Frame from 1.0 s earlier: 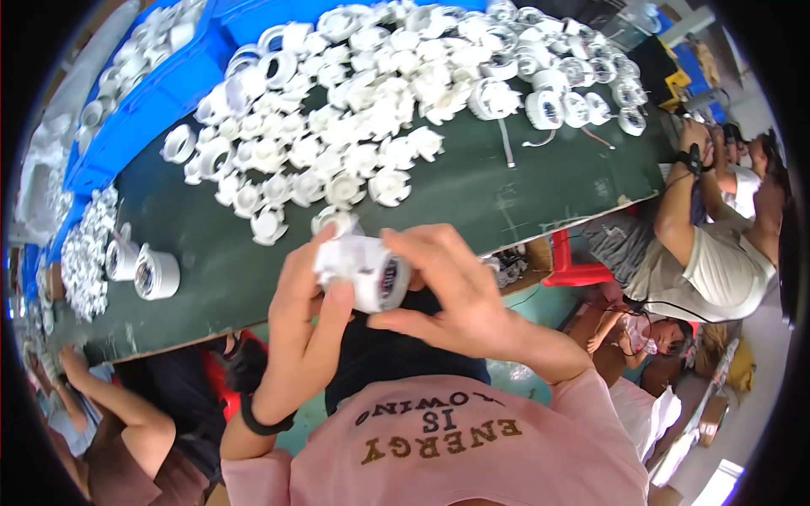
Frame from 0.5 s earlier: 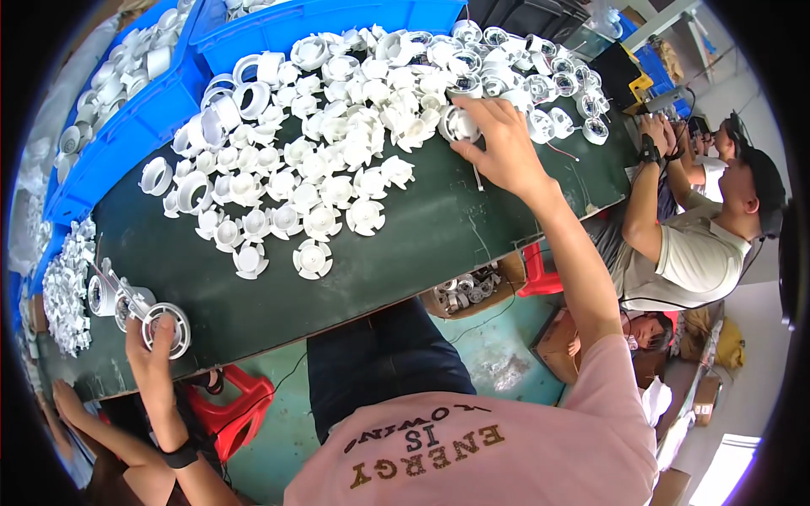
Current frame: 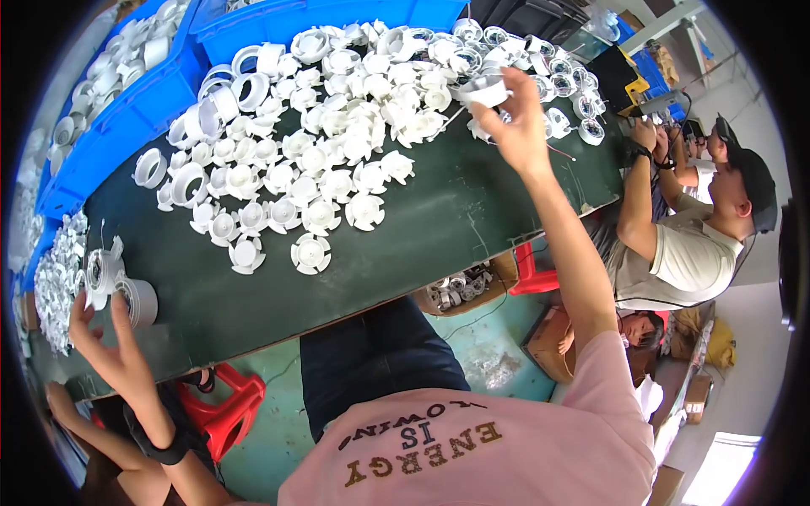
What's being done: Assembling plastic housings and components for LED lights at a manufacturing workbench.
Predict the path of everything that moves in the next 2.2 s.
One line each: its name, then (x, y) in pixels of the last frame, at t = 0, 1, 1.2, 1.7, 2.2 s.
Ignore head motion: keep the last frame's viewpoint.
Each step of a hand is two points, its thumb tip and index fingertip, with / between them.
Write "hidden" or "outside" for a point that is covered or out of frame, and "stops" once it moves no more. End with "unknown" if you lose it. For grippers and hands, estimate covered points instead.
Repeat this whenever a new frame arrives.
white LED module with wire: (485, 91) (422, 164) (472, 160) (457, 167) (374, 248)
left hand: (120, 299)/(96, 289) (385, 198)/(377, 172) (385, 179)/(380, 160) (383, 172)/(386, 148) (393, 281)/(368, 179)
right hand: (476, 108)/(494, 75) (445, 168)/(432, 132) (481, 165)/(469, 133) (467, 177)/(458, 140) (380, 270)/(365, 194)

